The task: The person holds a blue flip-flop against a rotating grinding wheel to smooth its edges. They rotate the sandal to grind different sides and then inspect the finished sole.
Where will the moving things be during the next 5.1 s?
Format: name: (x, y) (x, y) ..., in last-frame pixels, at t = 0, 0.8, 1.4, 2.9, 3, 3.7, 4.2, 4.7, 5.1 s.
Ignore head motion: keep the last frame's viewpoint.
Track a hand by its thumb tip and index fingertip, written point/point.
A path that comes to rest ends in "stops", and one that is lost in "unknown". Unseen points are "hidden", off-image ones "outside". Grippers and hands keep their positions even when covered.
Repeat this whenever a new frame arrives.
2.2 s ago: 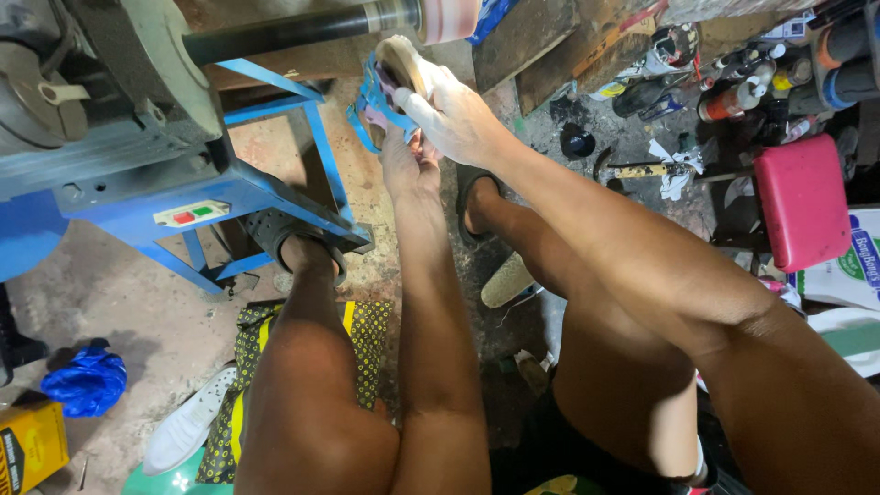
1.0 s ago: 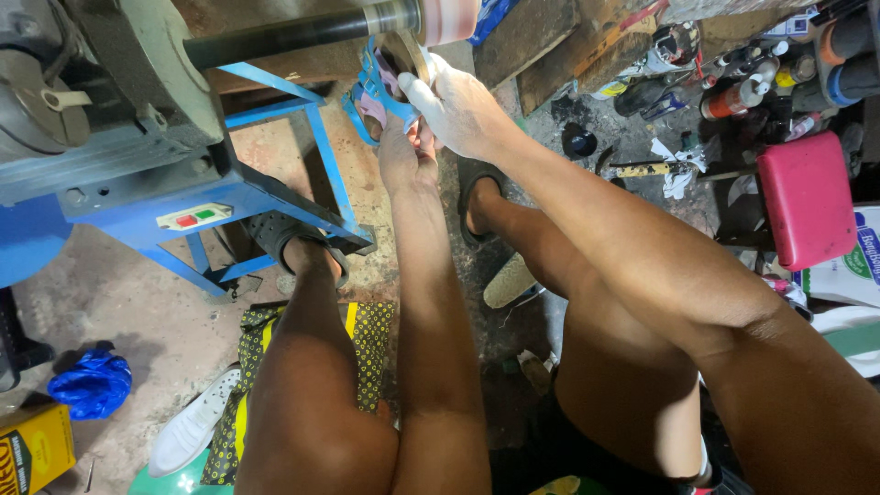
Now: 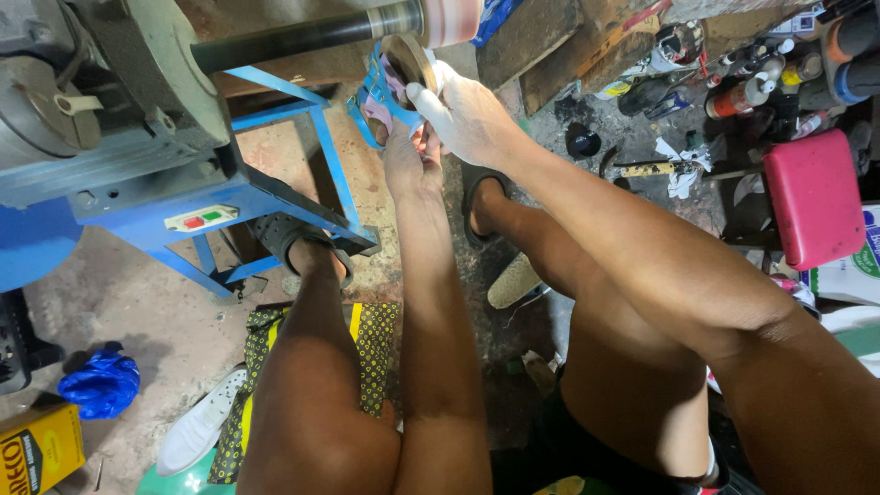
left hand: (394, 89)/(399, 86) (399, 88)/(397, 90) (406, 89)/(389, 90) (401, 77)/(391, 66) (401, 75)/(398, 65) (404, 81)/(397, 73) (402, 79)/(395, 70) (403, 80)/(394, 68) (414, 90)/(402, 76)
right hand: (412, 90)/(420, 91) (417, 97)/(419, 86) (419, 101)/(422, 87) (410, 78)/(412, 74) (413, 77)/(415, 80) (410, 73)/(413, 73) (415, 80)/(416, 71) (421, 85)/(418, 83) (421, 89)/(421, 96)

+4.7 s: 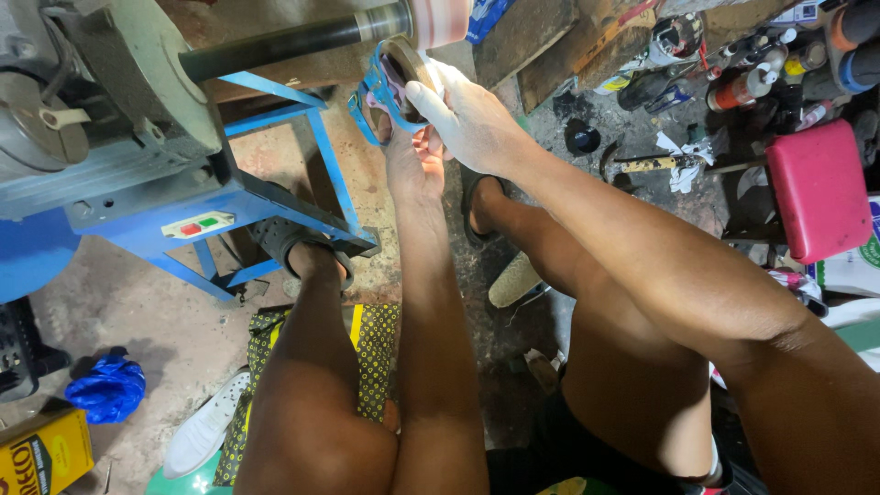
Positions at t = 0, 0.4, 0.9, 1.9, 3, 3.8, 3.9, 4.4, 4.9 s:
left hand: (397, 81)/(387, 69) (408, 91)/(396, 77) (410, 91)/(392, 76) (411, 102)/(384, 85) (394, 81)/(431, 90) (378, 66)/(413, 64) (378, 70)/(415, 68) (371, 76)/(422, 75) (376, 80)/(411, 71)
right hand: (414, 87)/(412, 84) (414, 91)/(414, 97) (418, 98)/(415, 79) (426, 109)/(425, 79) (407, 106)/(400, 71) (405, 90)/(410, 90) (406, 90)/(412, 91) (409, 96)/(409, 88) (412, 102)/(410, 82)

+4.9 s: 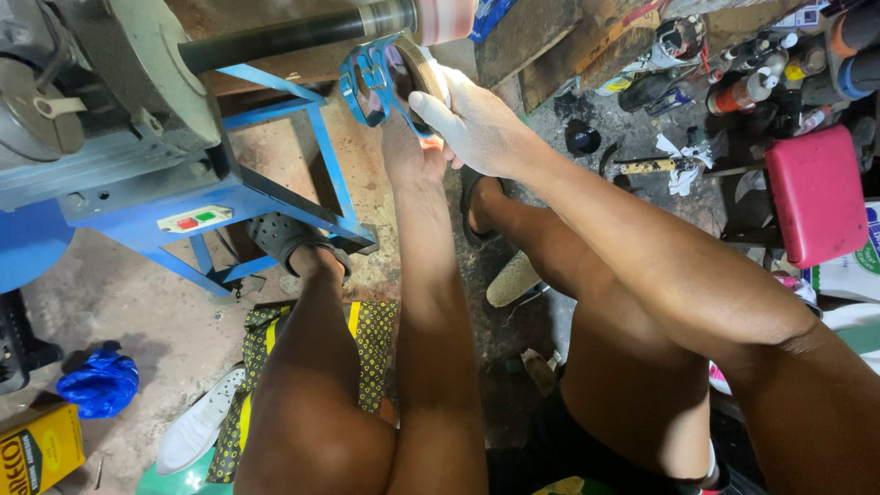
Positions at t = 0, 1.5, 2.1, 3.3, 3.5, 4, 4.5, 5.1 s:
left hand: (378, 75)/(413, 67) (377, 78)/(417, 74) (378, 80)/(412, 69) (375, 80)/(405, 63) (378, 77)/(409, 58) (399, 77)/(402, 63) (389, 68)/(418, 64) (400, 71)/(431, 72)
right hand: (414, 98)/(412, 78) (417, 98)/(419, 76) (417, 109)/(420, 69) (419, 107)/(425, 63) (421, 109)/(424, 68) (427, 103)/(422, 69) (421, 89)/(418, 62) (425, 91)/(419, 57)

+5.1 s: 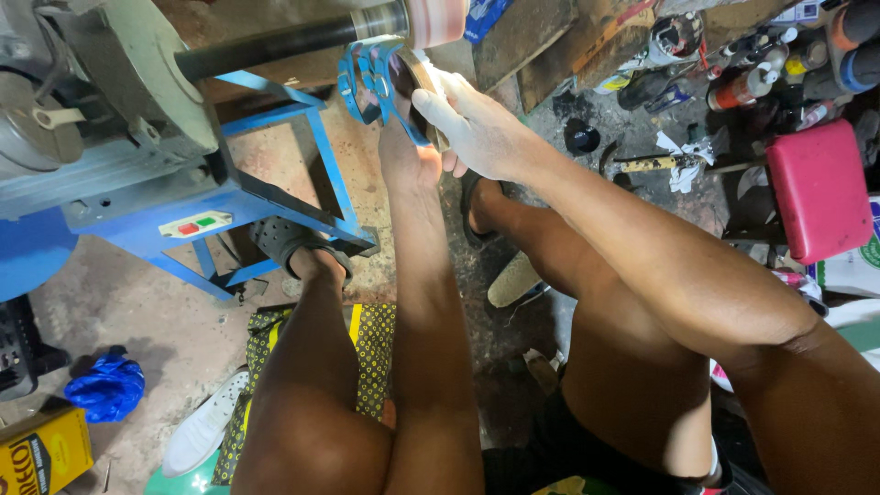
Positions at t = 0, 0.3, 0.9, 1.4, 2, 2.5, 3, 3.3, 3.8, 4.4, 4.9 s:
left hand: (396, 74)/(426, 75) (397, 77)/(424, 76) (407, 99)/(419, 73) (392, 72)/(362, 57) (389, 64)/(356, 53) (392, 70)/(363, 57) (394, 75)/(371, 60) (398, 78)/(373, 61) (401, 82)/(370, 65) (381, 66)/(363, 48) (383, 55)/(357, 55)
right hand: (419, 95)/(414, 60) (420, 100)/(418, 65) (436, 109)/(429, 68) (414, 103)/(409, 55) (411, 88)/(410, 62) (418, 92)/(410, 70) (419, 97)/(416, 57) (422, 102)/(419, 57) (421, 105)/(424, 60) (427, 93)/(412, 73) (424, 84)/(408, 63)

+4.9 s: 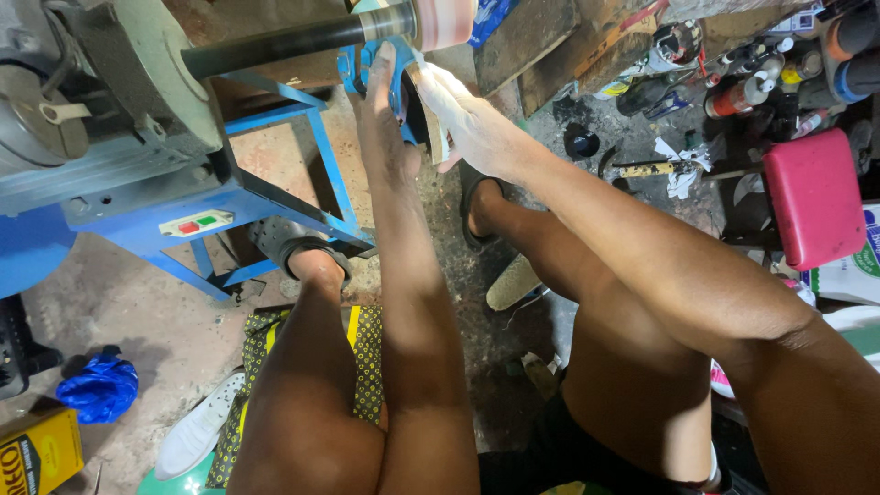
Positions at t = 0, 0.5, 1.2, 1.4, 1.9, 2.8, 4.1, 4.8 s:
left hand: (388, 56)/(360, 56) (391, 58)/(367, 47) (393, 72)/(367, 59) (395, 72)/(373, 56) (399, 78)/(382, 53) (385, 66)/(379, 58) (393, 69)/(380, 61) (399, 80)/(381, 58)
right hand: (429, 86)/(412, 65) (436, 83)/(416, 71) (439, 92)/(423, 72) (440, 94)/(427, 75) (444, 99)/(430, 80) (434, 87)/(414, 81) (442, 86)/(420, 96) (448, 95)/(427, 86)

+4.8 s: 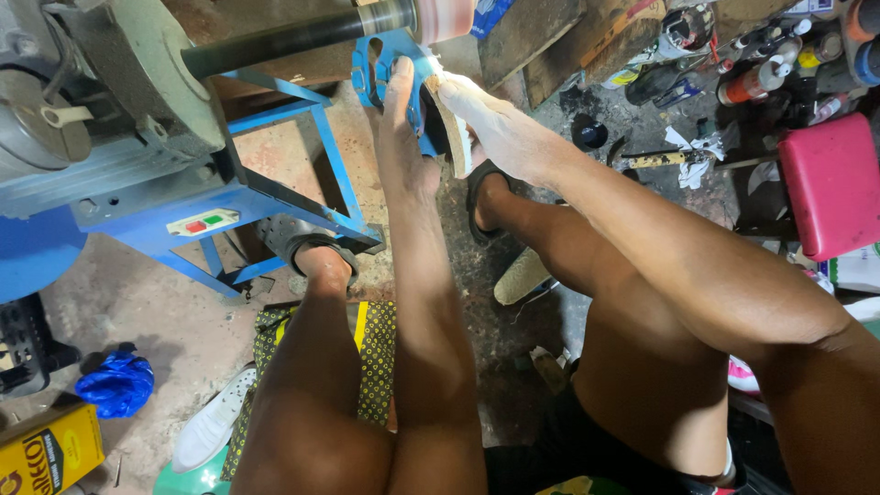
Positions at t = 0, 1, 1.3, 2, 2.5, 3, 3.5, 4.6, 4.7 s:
blue sandal: (415, 95) (415, 98) (412, 96) (416, 99) (421, 100) (424, 103) (429, 107) (439, 123) (434, 120)
left hand: (401, 75)/(384, 52) (397, 60)/(412, 52) (389, 55)/(400, 44) (397, 54)/(407, 41) (399, 64)/(403, 42) (404, 72)/(408, 50) (409, 79)/(409, 55) (392, 108)/(372, 77) (375, 98)/(349, 62)
right hand: (451, 89)/(430, 79) (443, 90)/(424, 82) (440, 76)/(416, 81) (449, 79)/(425, 83) (453, 85)/(428, 85) (456, 91)/(433, 83) (461, 102)/(439, 90) (458, 111)/(441, 96) (452, 115)/(433, 96)

